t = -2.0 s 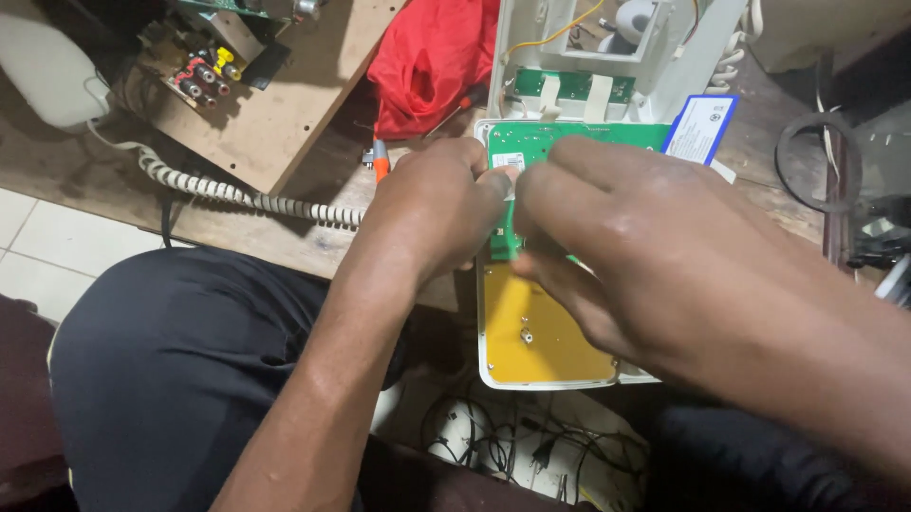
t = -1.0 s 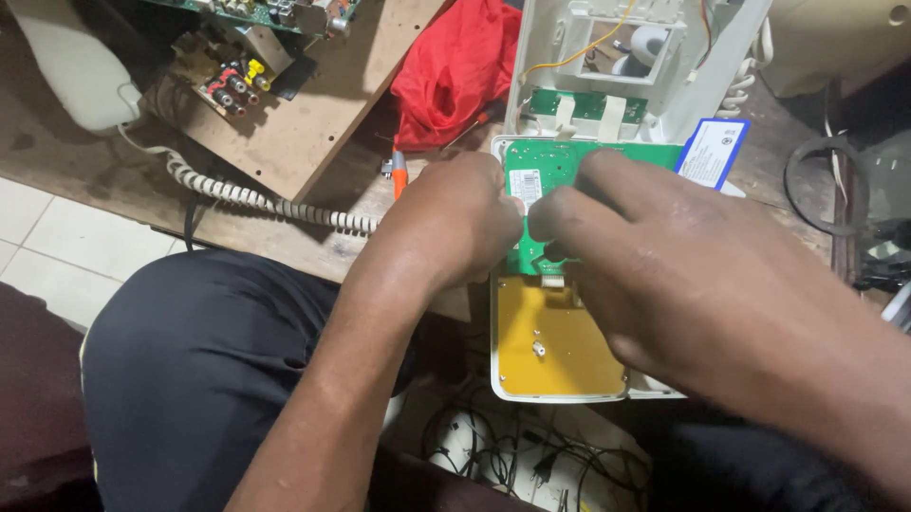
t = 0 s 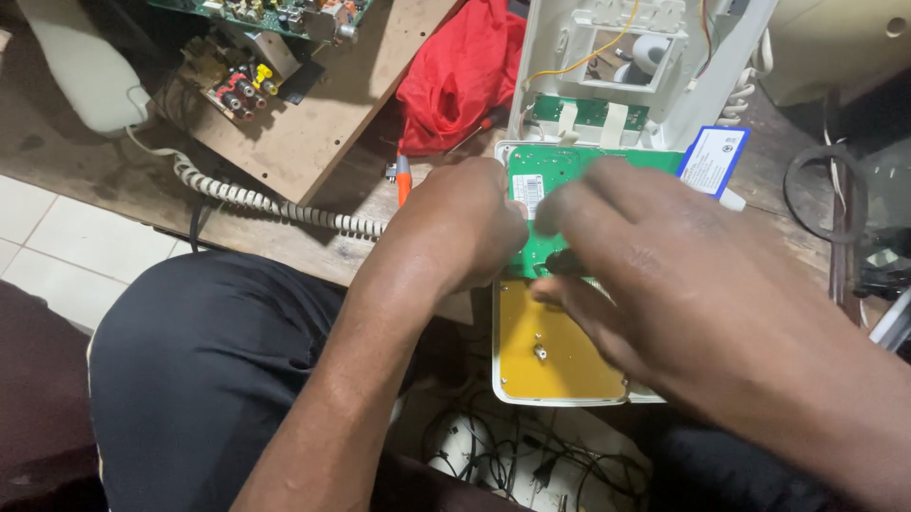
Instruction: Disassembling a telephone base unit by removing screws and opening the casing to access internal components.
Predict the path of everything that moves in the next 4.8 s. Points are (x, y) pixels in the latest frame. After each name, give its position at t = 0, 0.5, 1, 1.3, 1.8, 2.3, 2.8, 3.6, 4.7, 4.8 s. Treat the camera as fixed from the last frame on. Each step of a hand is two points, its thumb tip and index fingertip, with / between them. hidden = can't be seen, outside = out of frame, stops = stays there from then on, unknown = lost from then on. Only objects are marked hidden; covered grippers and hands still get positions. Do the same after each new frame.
black-handled screwdriver: (567, 263) (589, 256) (591, 240) (655, 190) (631, 80) (602, 97) (600, 98) (593, 104) (566, 92) (572, 95)
left hand: (500, 217)/(496, 219) (507, 218)/(497, 220) (506, 216)/(497, 220) (507, 215)/(495, 220) (518, 207)/(499, 200) (518, 205)/(499, 201) (520, 203)/(501, 204) (531, 210)/(505, 200) (538, 220)/(512, 213) (539, 220)/(513, 216)
right hand: (547, 285)/(587, 253) (541, 272)/(622, 255) (566, 265)/(590, 212) (624, 221)/(636, 165) (571, 101)/(607, 82) (548, 121)/(584, 96) (546, 125)/(583, 96) (540, 127)/(598, 86) (522, 120)/(592, 98) (534, 129)/(590, 104)

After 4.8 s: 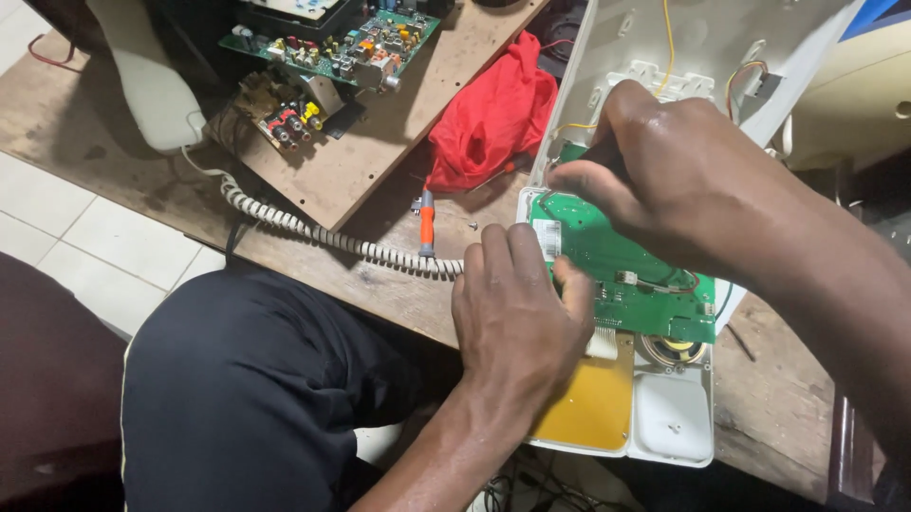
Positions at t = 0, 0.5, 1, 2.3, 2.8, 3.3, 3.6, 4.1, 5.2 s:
black-handled screwdriver: (604, 152) (583, 156) (569, 181) (585, 162) (565, 177) (584, 159) (566, 177) (585, 164) (674, 98)
right hand: (566, 180)/(620, 161) (550, 172)/(619, 144) (581, 208)/(561, 189) (564, 183)/(586, 131) (562, 168)/(567, 127) (593, 178)/(564, 112) (583, 165)/(583, 125) (571, 191)/(573, 132) (616, 167)/(625, 137)

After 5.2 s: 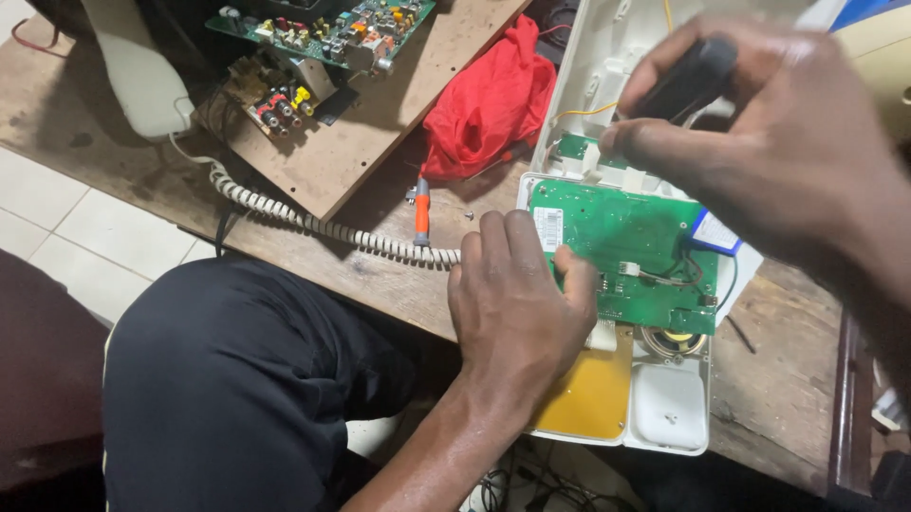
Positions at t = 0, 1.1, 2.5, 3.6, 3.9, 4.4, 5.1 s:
black-handled screwdriver: (680, 85) (543, 179) (653, 132) (696, 284) (566, 313) (557, 314) (550, 302)
green telephone circuit board: (623, 256) (622, 281) (625, 258) stops
left hand: (564, 257)/(538, 245) (572, 263)/(538, 243) (569, 251)/(527, 242) (526, 271)/(522, 263) (510, 285)/(519, 271) (500, 293)/(520, 269) (498, 295)/(512, 278)
right hand: (620, 156)/(629, 126) (552, 207)/(552, 193) (629, 165)/(629, 154) (660, 297)/(652, 283) (581, 334)/(580, 314) (573, 331)/(579, 303) (560, 327)/(586, 304)

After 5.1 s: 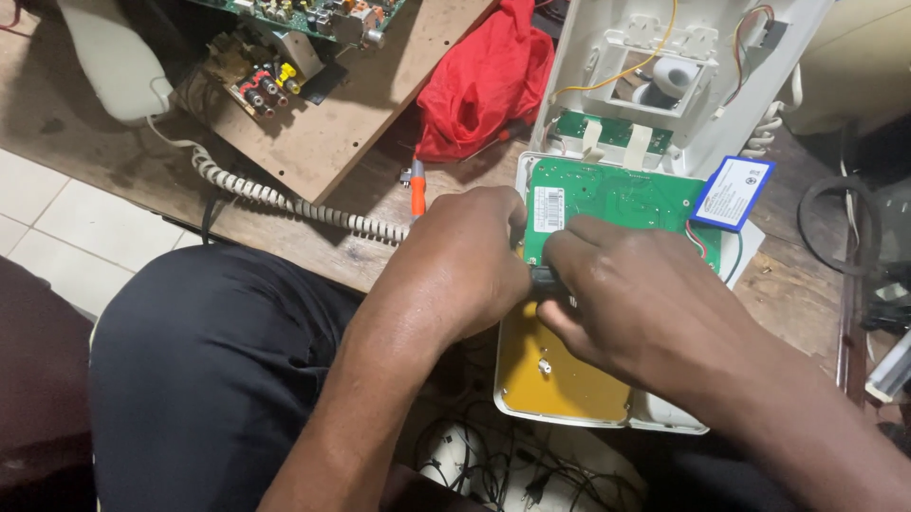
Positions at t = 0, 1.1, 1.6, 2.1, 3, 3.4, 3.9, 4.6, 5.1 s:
black-handled screwdriver: (545, 282) (547, 276) (546, 279) (552, 278) (853, 232) (886, 207) (835, 210) (828, 151) (794, 138)
green telephone circuit board: (621, 230) (625, 231) (624, 230) (627, 233) (623, 245) (632, 243) stops
left hand: (491, 276)/(506, 257) (493, 276)/(508, 258) (485, 278)/(508, 259) (500, 273)/(509, 258) (557, 240)/(526, 175) (688, 317)/(669, 252) (663, 312)/(674, 257) (656, 315)/(671, 270) (660, 305)/(669, 271)
right hand: (555, 307)/(581, 283) (555, 301)/(587, 291) (566, 310)/(564, 277) (559, 303)/(574, 283) (839, 272)/(841, 261) (845, 235)/(871, 236) (792, 230)/(805, 213) (794, 153)/(808, 142) (756, 140)/(788, 141)

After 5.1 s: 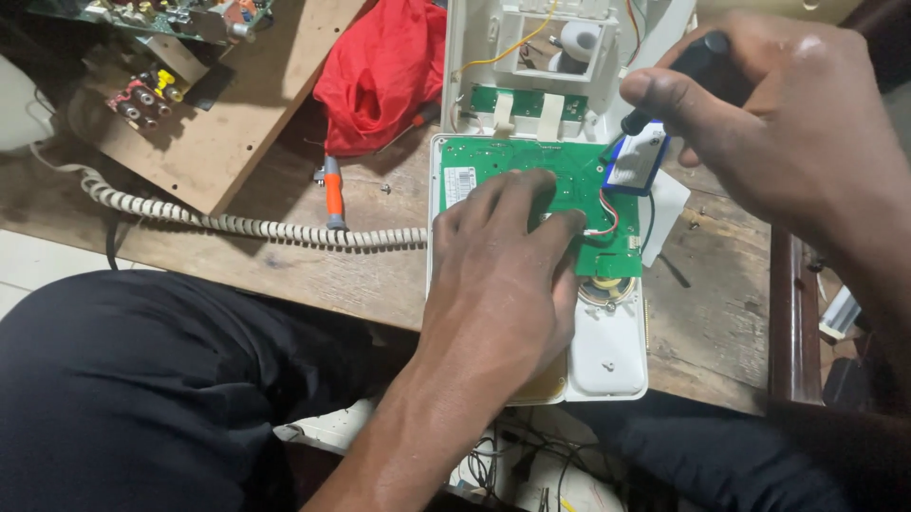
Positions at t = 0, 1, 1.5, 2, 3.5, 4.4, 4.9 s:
black-handled screwdriver: (675, 82) (679, 69) (694, 62) (732, 102) (687, 147) (682, 219) hidden
blue battery pack: (636, 156) (636, 156) (636, 156) (545, 162) (549, 154) stops
left hand: (571, 266)/(575, 231) (577, 271)/(572, 237) (580, 284)/(581, 252) (560, 231)/(555, 221) (603, 274)/(532, 144) stops
right hand: (639, 89)/(672, 87) (647, 65)/(680, 84) (654, 54)/(702, 87) (711, 135)/(703, 132) (668, 167)/(685, 183) (662, 251)/(667, 230) (665, 208)/(698, 202)

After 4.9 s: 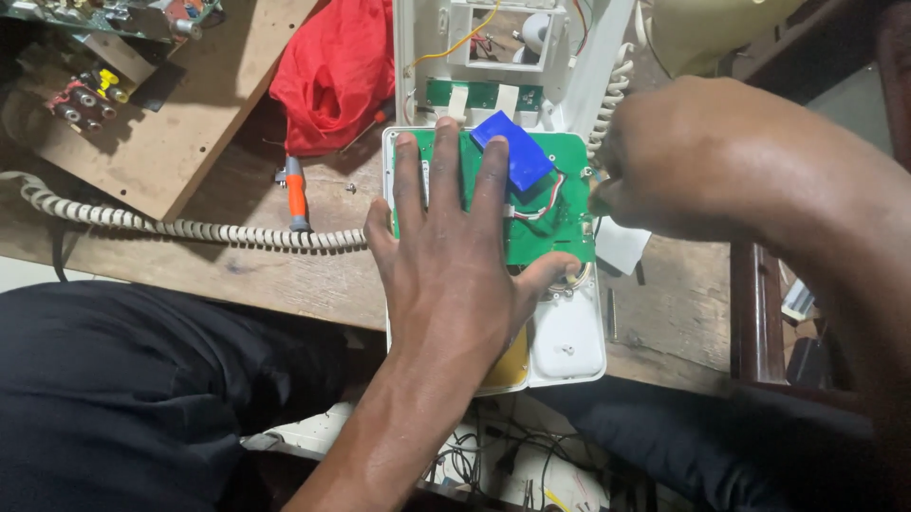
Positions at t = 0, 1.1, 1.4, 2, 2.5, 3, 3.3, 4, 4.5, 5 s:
black-handled screwdriver: hidden hidden (611, 206) (638, 191) (638, 188) (650, 180) (632, 197) (644, 170) (642, 163) (654, 153)
right hand: (626, 200)/(659, 193) (636, 186)/(683, 209) (641, 196)/(658, 199) (637, 225)/(655, 187) (639, 227)/(638, 193) (625, 217)/(651, 175) (604, 159)/(715, 215) (631, 215)/(635, 193) (642, 202)/(638, 170) (690, 172)/(646, 145)

